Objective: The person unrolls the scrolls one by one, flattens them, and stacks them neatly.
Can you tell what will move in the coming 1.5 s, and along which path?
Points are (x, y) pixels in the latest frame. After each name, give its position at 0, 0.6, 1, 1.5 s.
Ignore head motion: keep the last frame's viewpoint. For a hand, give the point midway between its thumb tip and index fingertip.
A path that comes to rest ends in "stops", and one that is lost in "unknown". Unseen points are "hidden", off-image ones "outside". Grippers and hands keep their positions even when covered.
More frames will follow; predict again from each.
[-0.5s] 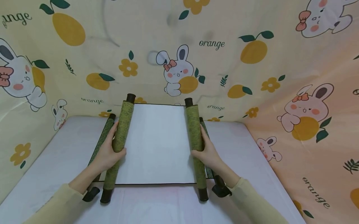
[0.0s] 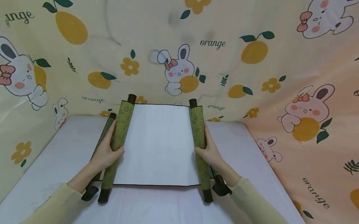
left hand: (122, 133) (122, 132) (118, 131) (113, 131)
right hand: (203, 134) (204, 134) (209, 132) (213, 132)

